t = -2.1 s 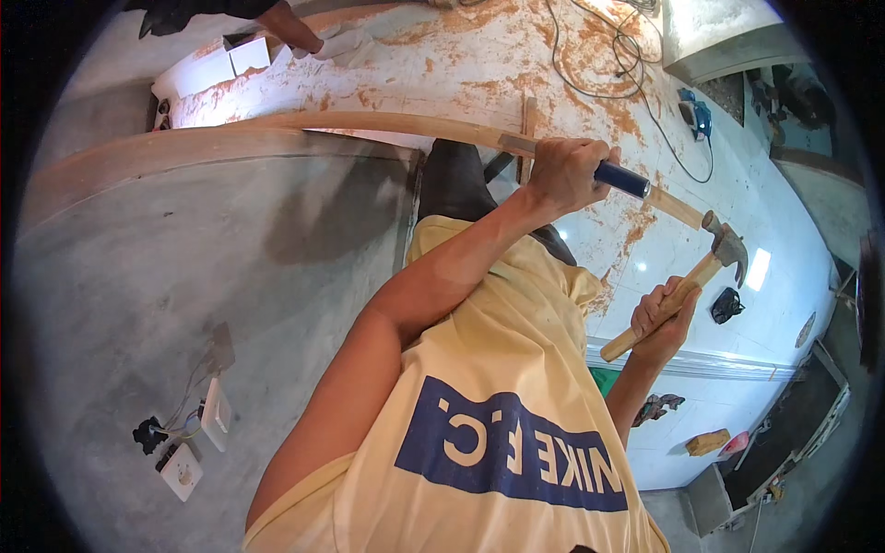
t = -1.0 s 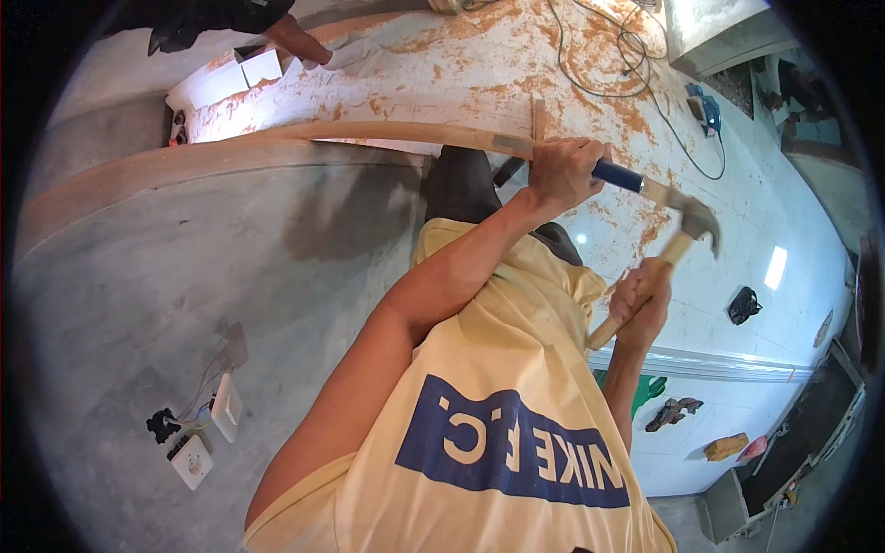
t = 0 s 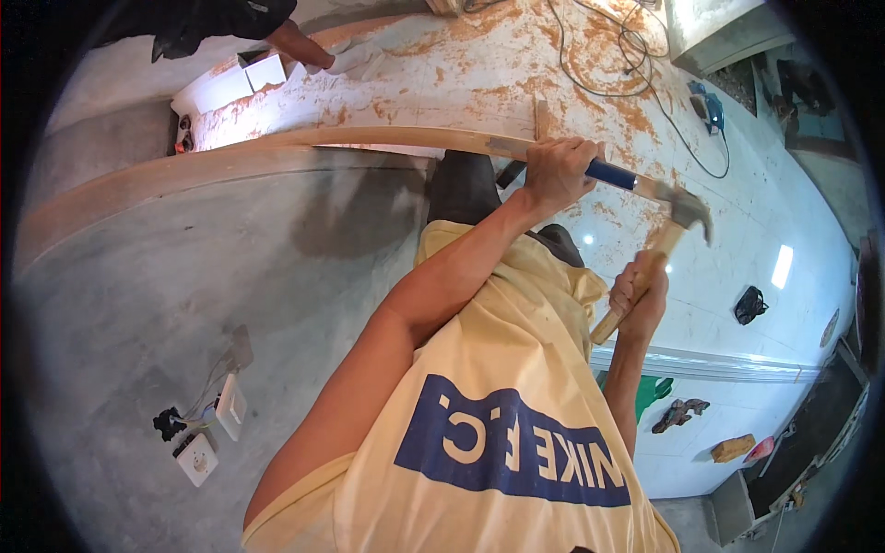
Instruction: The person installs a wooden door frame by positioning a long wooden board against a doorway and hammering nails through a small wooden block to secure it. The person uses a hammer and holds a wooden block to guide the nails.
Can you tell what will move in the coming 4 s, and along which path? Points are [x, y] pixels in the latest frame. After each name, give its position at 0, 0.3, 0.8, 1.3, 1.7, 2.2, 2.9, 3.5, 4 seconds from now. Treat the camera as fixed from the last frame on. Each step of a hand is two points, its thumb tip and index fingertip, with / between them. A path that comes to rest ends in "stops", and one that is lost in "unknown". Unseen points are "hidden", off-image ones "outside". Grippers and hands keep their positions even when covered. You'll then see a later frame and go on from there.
claw hammer with pale wooden handle: [657, 257] [661, 254] [654, 250] [647, 247] [646, 244] [650, 247] [676, 265] [671, 262] [674, 277]
blue-handled chisel: [567, 162] [568, 160] [567, 157] [564, 157] [563, 154] [558, 159] [483, 122] [459, 138] [399, 143]
left hand: [591, 167]/[593, 154] [597, 168]/[594, 155] [595, 164]/[594, 153] [595, 160]/[591, 151] [590, 163]/[589, 150] [590, 158]/[582, 153] [499, 93]/[495, 119] [481, 138]/[470, 129] [411, 124]/[376, 119]

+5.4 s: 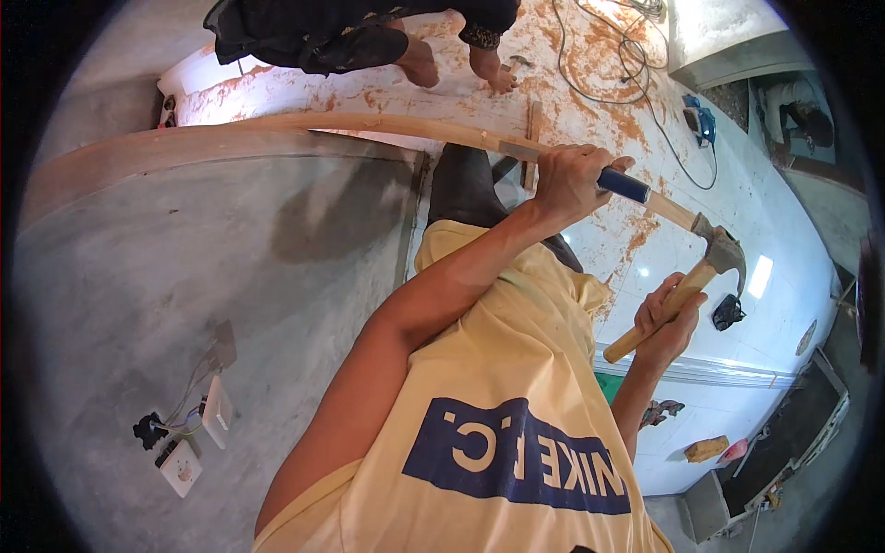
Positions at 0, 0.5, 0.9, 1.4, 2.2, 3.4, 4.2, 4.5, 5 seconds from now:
claw hammer with pale wooden handle: [682, 294] [677, 290] [667, 279] [663, 272] [659, 274] [660, 271] [647, 264] [651, 260] [674, 274]
blue-handled chisel: [578, 167] [578, 165] [581, 165] [578, 165] [574, 171] [574, 173] [566, 172] [564, 169] [438, 112]
left hand: [623, 175]/[600, 172] [625, 167]/[602, 171] [626, 166]/[602, 169] [622, 170]/[603, 169] [613, 179]/[606, 170] [602, 183]/[602, 168] [593, 186]/[597, 167] [592, 181]/[595, 164] [478, 77]/[475, 104]
right hand: [709, 292]/[671, 273] [704, 283]/[661, 272] [701, 277]/[657, 269] [698, 272]/[658, 265] [674, 258]/[639, 263] [684, 259]/[650, 261] [665, 247]/[633, 253] [672, 253]/[640, 258] [698, 263]/[668, 264]

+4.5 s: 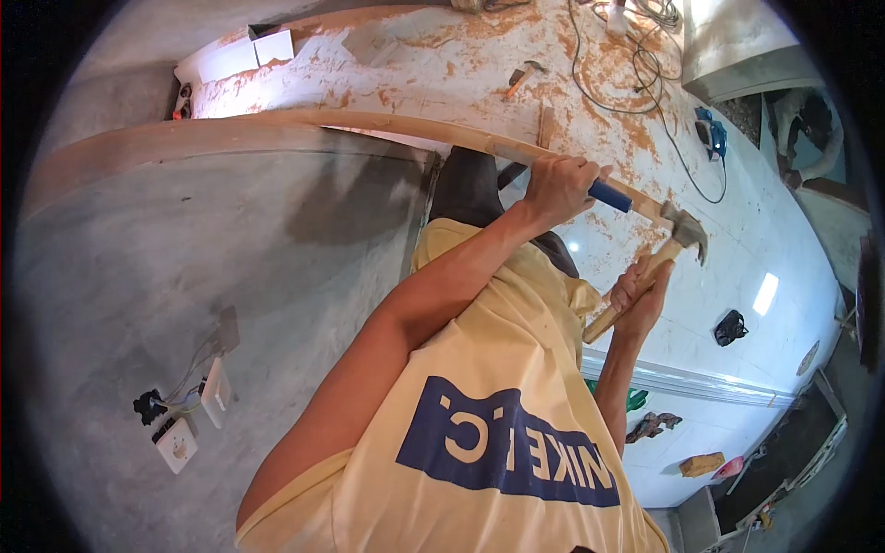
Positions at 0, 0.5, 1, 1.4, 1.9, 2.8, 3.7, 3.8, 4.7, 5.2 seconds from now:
claw hammer with pale wooden handle: [650, 270] [672, 285] [658, 280] [656, 281] [654, 279] [658, 285] [636, 181] [625, 161] [590, 154] [689, 187]
blue-handled chisel: [567, 176] [443, 116] [468, 146] [475, 160] [477, 167] [446, 95] [491, 97] [486, 98] [497, 99] [422, 102]
left hand: [594, 189]/[597, 172] [481, 83]/[479, 109] [492, 137]/[481, 129] [495, 156]/[490, 140] [499, 155]/[492, 136] [453, 56]/[461, 94] [530, 69]/[505, 105] [526, 70]/[500, 107] [535, 76]/[520, 96] [405, 52]/[423, 90]
right hand: [671, 263]/[639, 267] [696, 274]/[666, 274] [682, 266]/[649, 272] [681, 268]/[647, 274] [678, 265]/[645, 272] [685, 270]/[651, 279] [647, 180]/[608, 180] [637, 138]/[595, 148] [581, 151]/[571, 122] [702, 151]/[640, 130]

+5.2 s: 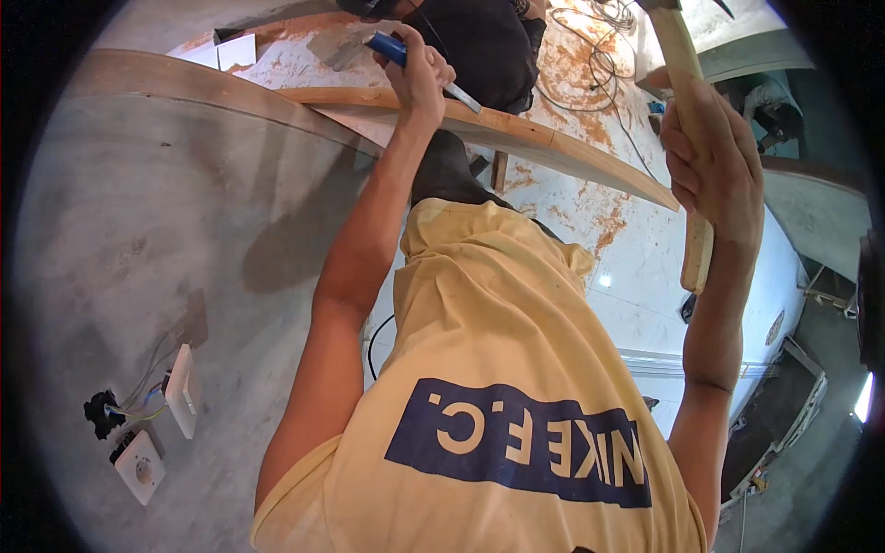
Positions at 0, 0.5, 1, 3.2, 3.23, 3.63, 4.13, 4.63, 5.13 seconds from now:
claw hammer with pale wooden handle: [694, 118] [681, 127] [668, 128] [686, 192] [683, 193] [666, 222] [673, 232] [645, 249] [633, 257]
blue-handled chisel: [422, 71] [461, 62] [461, 66] [391, 69] [410, 62] [467, 125] [556, 163] [563, 155] [561, 165]
long wooden board: [447, 113] [447, 113] [447, 113] [447, 113] [447, 113] [417, 109] [419, 91] [422, 98] [420, 104]
left hand: [413, 21]/[423, 60] [488, 28]/[480, 68] [488, 32]/[476, 73] [415, 37]/[423, 66] [439, 51]/[434, 71] [484, 122]/[475, 113] [588, 161]/[568, 153] [587, 171]/[585, 153] [591, 176]/[578, 163]
right hand: [704, 86]/[649, 80] [691, 101]/[641, 103] [676, 100]/[629, 106] [696, 170]/[665, 168] [693, 173]/[662, 170] [678, 207]/[648, 208] [677, 224]/[657, 222] [673, 247]/[633, 242] [654, 249]/[622, 244]

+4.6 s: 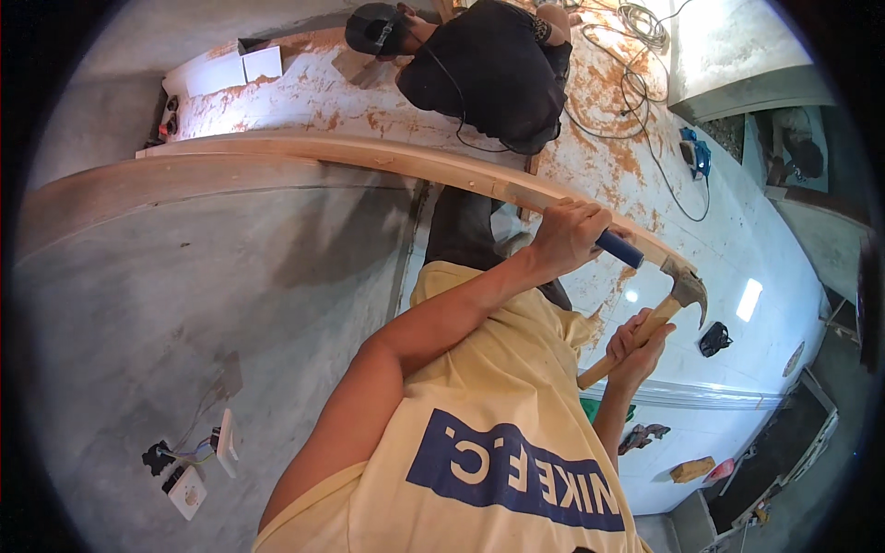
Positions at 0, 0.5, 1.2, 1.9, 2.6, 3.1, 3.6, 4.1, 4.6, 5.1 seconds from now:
claw hammer with pale wooden handle: [650, 324] [639, 325] [658, 332] [641, 333] [632, 318] [631, 324] [629, 317] [637, 330] [633, 335] [634, 339]
blue-handled chisel: [578, 224] [577, 231] [586, 243] [575, 227] [571, 225] [560, 226] [560, 222] [553, 225] [564, 227] [574, 231]
long wooden board: [436, 165] [436, 166] [415, 163] [442, 168] stops
left hand: [602, 240]/[600, 226] [606, 243]/[593, 230] [610, 248]/[607, 235] [614, 238]/[595, 232] [595, 239]/[591, 226] [587, 240]/[591, 225] [590, 236]/[587, 224] [592, 232]/[578, 226] [611, 232]/[584, 230] [608, 246]/[594, 235]
right hand: [678, 325]/[640, 315] [661, 320]/[631, 311] [675, 319]/[660, 308] [663, 330]/[636, 315] [655, 312]/[622, 308] [649, 310]/[618, 308] [652, 311]/[619, 309] [663, 321]/[635, 317] [658, 325]/[629, 322] [656, 331]/[624, 327]

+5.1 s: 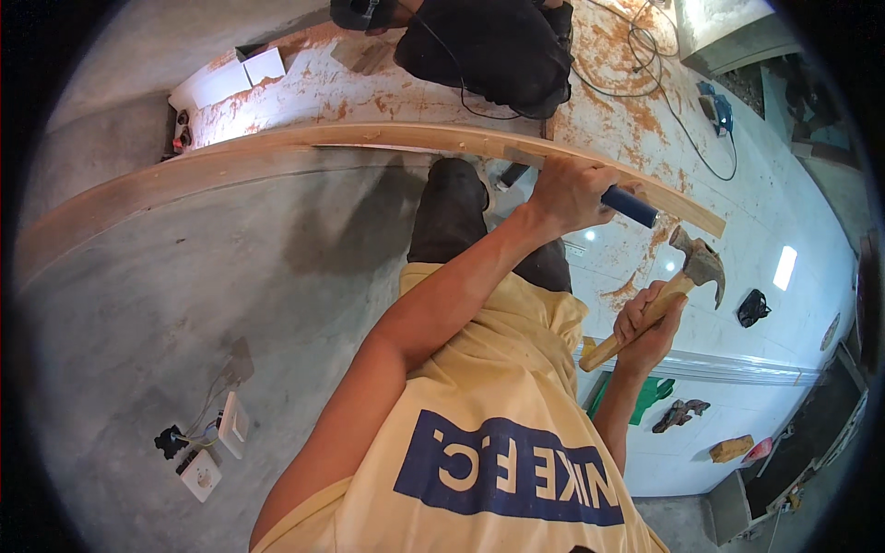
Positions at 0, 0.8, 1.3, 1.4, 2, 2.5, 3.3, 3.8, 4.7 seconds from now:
claw hammer with pale wooden handle: [661, 303] [646, 287] [655, 284] [666, 292] [645, 283] [644, 282] [656, 290] [670, 298] [673, 296]
blue-handled chisel: [584, 185] [568, 180] [566, 172] [570, 172] [566, 176] [568, 177] [554, 172] [455, 136] [564, 185]
left hand: [624, 199]/[606, 187] [607, 190]/[608, 178] [612, 173]/[588, 172] [616, 173]/[587, 172] [612, 180]/[588, 179] [594, 192]/[595, 177] [588, 166]/[570, 164] [488, 132]/[455, 129] [608, 191]/[595, 185]
right hand: [685, 293]/[649, 290] [673, 274]/[638, 276] [679, 271]/[643, 272] [695, 281]/[659, 278] [675, 277]/[639, 271] [670, 271]/[637, 272] [679, 271]/[647, 277] [696, 282]/[665, 286] [699, 288]/[663, 287]

